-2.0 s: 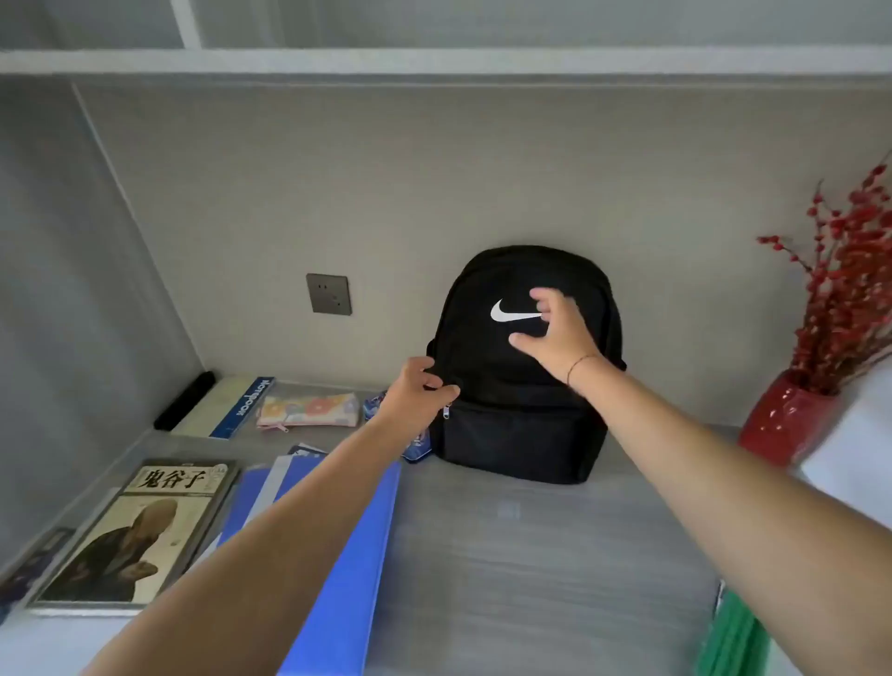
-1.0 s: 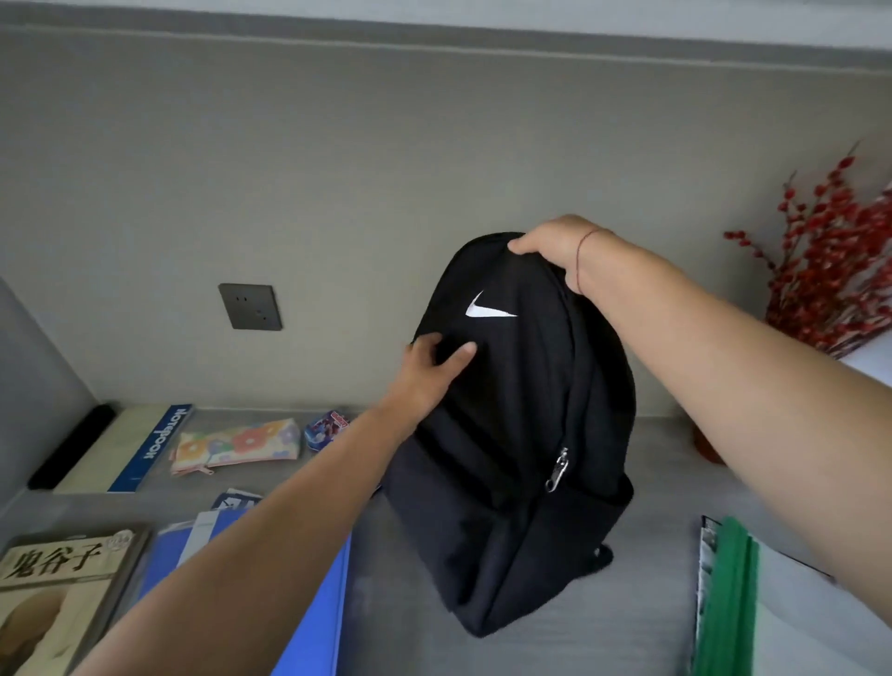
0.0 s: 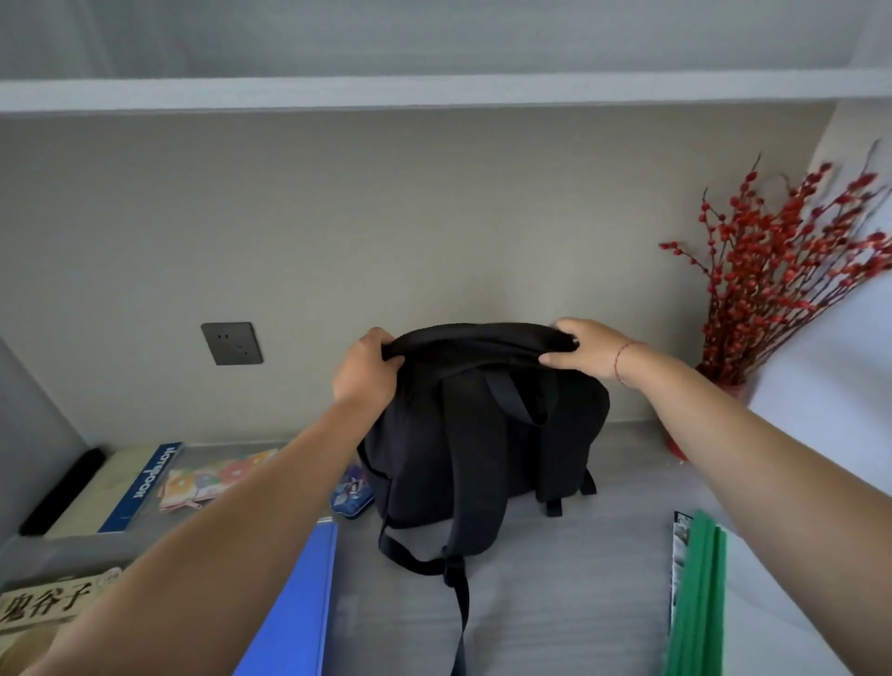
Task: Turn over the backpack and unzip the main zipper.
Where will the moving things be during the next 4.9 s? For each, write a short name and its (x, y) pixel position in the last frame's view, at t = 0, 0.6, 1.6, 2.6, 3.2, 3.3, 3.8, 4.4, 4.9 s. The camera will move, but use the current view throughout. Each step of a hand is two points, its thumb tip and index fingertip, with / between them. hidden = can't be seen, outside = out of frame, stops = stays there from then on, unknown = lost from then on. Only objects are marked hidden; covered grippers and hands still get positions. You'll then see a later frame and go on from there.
black Nike backpack: (481, 425) (481, 453) (482, 546) (458, 559) (461, 569) (462, 573) (447, 573) (456, 572) (461, 562)
left hand: (395, 353)/(394, 348) (402, 420)/(407, 408) (367, 561)/(365, 581) (385, 567)/(366, 573) (433, 653)/(434, 660) (433, 645)/(430, 653) (448, 650)/(445, 615) outside/(467, 664) (584, 576)/(564, 586)
right hand: (539, 356)/(543, 343) (575, 443)/(583, 433) (381, 561)/(395, 560) (414, 650)/(409, 661) outside/(444, 668) outside/(449, 671) outside (614, 603)/(611, 609) (598, 549)/(601, 555)

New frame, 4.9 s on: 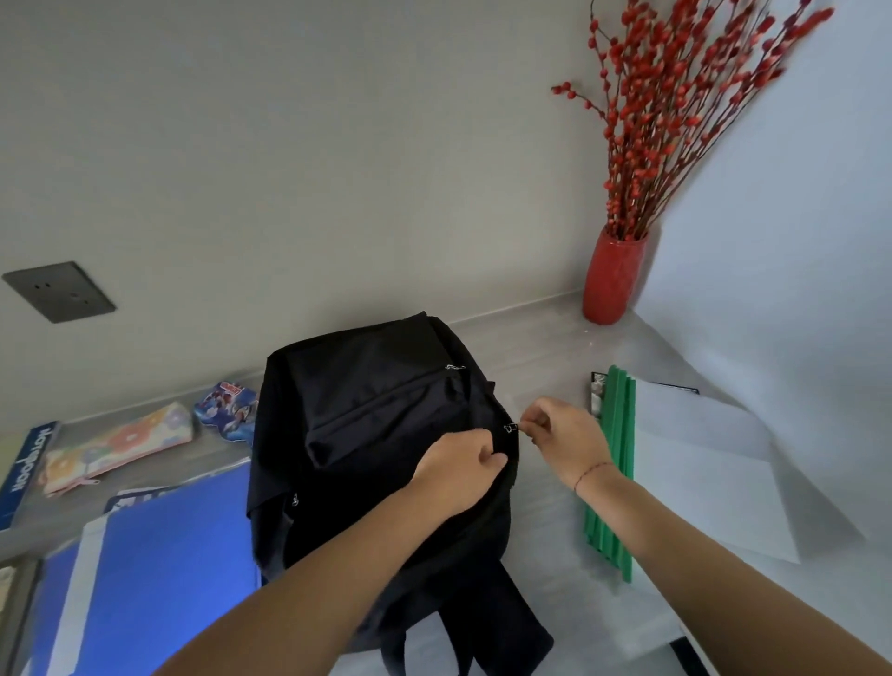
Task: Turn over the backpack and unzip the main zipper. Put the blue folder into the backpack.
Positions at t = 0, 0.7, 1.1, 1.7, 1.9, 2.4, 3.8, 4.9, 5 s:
black Nike backpack: (383, 467) (391, 455) (390, 453) (388, 459) (405, 457) (395, 458) (375, 475) (392, 469) (391, 466)
left hand: (502, 449)/(483, 464) (460, 389)/(447, 366) (460, 396)/(451, 377) (438, 383)/(438, 378) (356, 401)/(357, 400) (303, 423)/(308, 425) (384, 553)/(385, 508) (301, 409)/(283, 408) (296, 412)/(271, 406)
right hand: (516, 422)/(520, 427) (467, 391)/(466, 385) (467, 401)/(468, 397) (450, 395)/(457, 387) (461, 388)/(470, 386) (438, 385)/(447, 385) (441, 451)/(451, 459) (445, 373)/(455, 369) (444, 376)/(462, 353)

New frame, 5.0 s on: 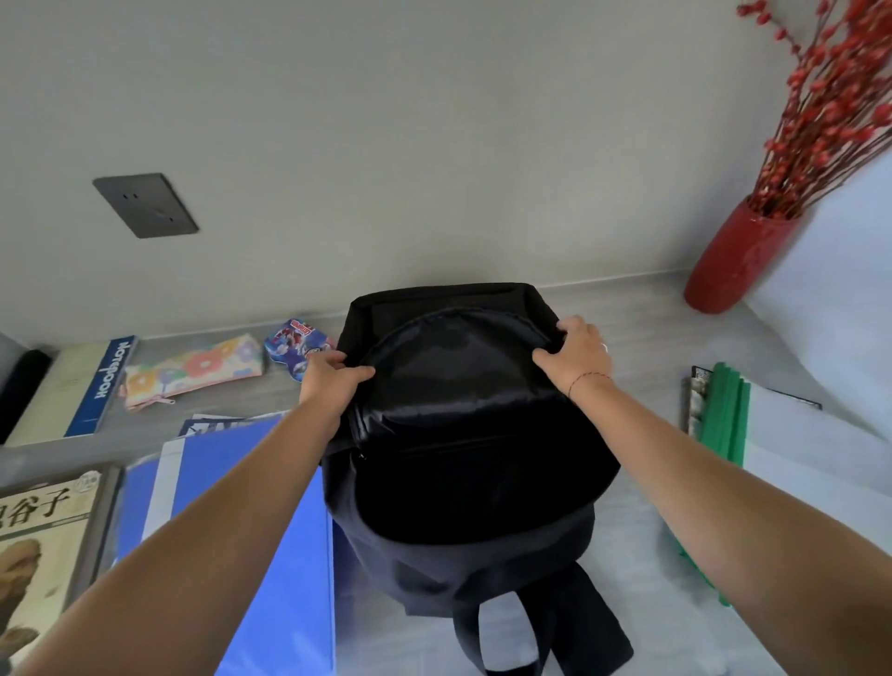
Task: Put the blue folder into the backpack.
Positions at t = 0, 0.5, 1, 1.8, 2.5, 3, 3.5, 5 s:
black Nike backpack: (467, 439) (485, 427) (485, 427) (485, 427) (485, 427) (437, 399) (453, 417) (458, 418)
blue folders: (230, 537) (230, 537) (210, 571) (139, 503) (246, 499) (563, 639) (584, 643) (522, 594)
left hand: (373, 367)/(345, 356) (188, 528)/(153, 515) (142, 580)/(119, 574) (24, 557)/(15, 500) (176, 509)/(184, 493) (403, 467)/(405, 485) (409, 458)/(437, 427) (405, 484)/(405, 454)
right hand: (537, 351)/(557, 328) (264, 534)/(287, 480) (266, 573)/(286, 550) (239, 530)/(205, 487) (312, 471)/(310, 433) (639, 611)/(613, 545) (638, 617)/(616, 563) (570, 535)/(561, 540)

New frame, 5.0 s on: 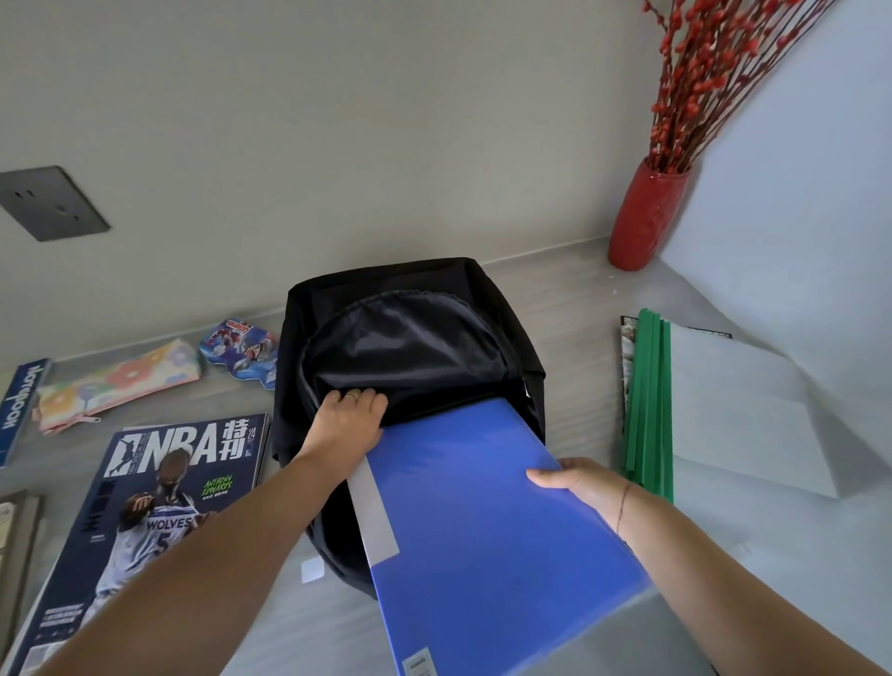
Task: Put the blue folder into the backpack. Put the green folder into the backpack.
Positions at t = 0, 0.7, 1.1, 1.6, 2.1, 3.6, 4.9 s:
black Nike backpack: (411, 390) (416, 382) (416, 383) (409, 387) (387, 384) stops
blue folders: (488, 537) (455, 507) (443, 457) (433, 443) (411, 438) stops
clear folders with green spines: (718, 415) (718, 415) (718, 415) (718, 415) (718, 415) (749, 311) (709, 403)
left hand: (363, 459)/(361, 429) (382, 415)/(388, 393) (392, 410)/(416, 389) (394, 415)/(405, 397) (563, 388)/(566, 390) (666, 328)/(640, 312) (650, 398)/(607, 381)
right hand: (525, 473)/(520, 482) (521, 495)/(529, 510) (502, 436)/(515, 443) (476, 413)/(485, 428) (638, 386)/(649, 372) (783, 348)/(771, 334) (754, 415)/(743, 397)

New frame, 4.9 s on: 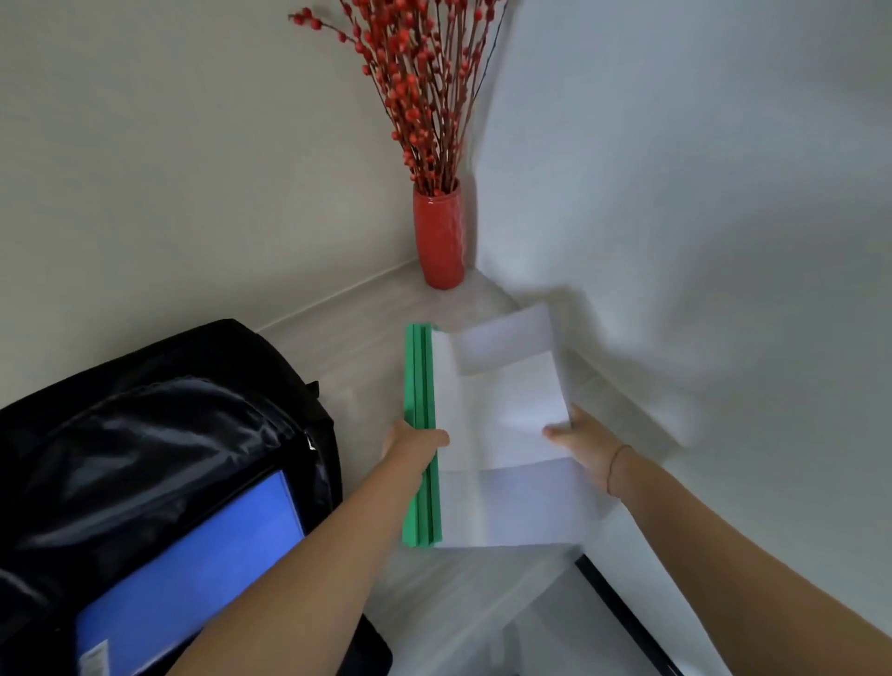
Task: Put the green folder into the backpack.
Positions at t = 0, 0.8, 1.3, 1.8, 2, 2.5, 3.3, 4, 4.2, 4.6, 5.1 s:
black Nike backpack: (160, 495) (160, 495) (166, 463) (184, 486) (179, 479) (177, 497) (172, 506) (176, 502) (174, 504) (164, 511) (158, 511)
clear folders with green spines: (495, 432) (464, 361) (321, 591) outside outside (263, 643) (205, 617) (187, 587) (177, 594) (206, 579) (205, 570)
left hand: (447, 437)/(415, 423) (408, 375)/(389, 380) (135, 567)/(146, 547) (114, 557)/(125, 538) (111, 520)/(111, 518) (106, 529)/(105, 526) (52, 575)/(85, 553) (118, 529)/(140, 515) (125, 533)/(136, 529) (92, 596)/(110, 574) (90, 597)/(105, 575)
right hand: (543, 428)/(537, 409) (512, 360)/(504, 354) (360, 550)/(346, 537) (345, 649)/(330, 630) (295, 653)/(277, 643) (299, 581)/(297, 582) (230, 535)/(247, 533) (253, 515)/(248, 523) (229, 568)/(245, 507) (213, 633)/(147, 610) (210, 611)/(157, 581)

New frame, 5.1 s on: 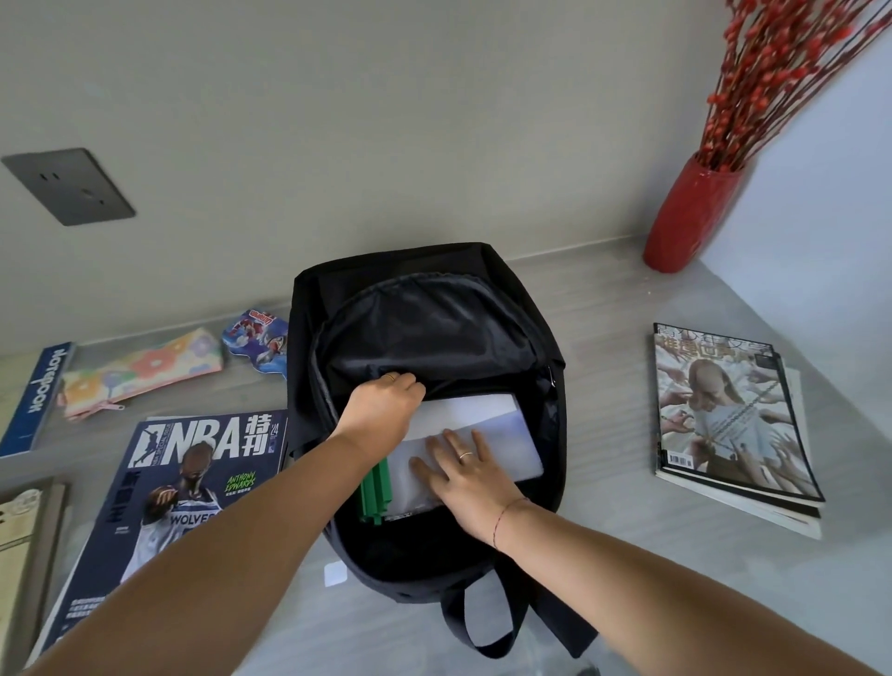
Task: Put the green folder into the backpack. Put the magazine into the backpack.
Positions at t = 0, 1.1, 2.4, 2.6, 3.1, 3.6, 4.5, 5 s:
black Nike backpack: (428, 390) (435, 389) (435, 389) (435, 389) (435, 389) (435, 389) (436, 374) (434, 353)
stack of NBA magazines: (178, 518) (180, 537) (123, 483) (133, 494) (125, 504) (358, 492) (528, 553) (466, 495)
left hand: (376, 440)/(399, 426) (105, 546)/(99, 533) (22, 546)/(29, 525) (64, 541)/(45, 512) (76, 550)/(65, 522) (242, 429)/(245, 455) (394, 371)/(385, 363) (393, 334)/(388, 334)
right hand: (450, 488)/(414, 447) (217, 562)/(245, 518) (214, 464)/(185, 422) (217, 463)/(180, 424) (204, 515)/(195, 492) (415, 468)/(402, 445) (593, 533)/(567, 504) (527, 494)/(505, 483)

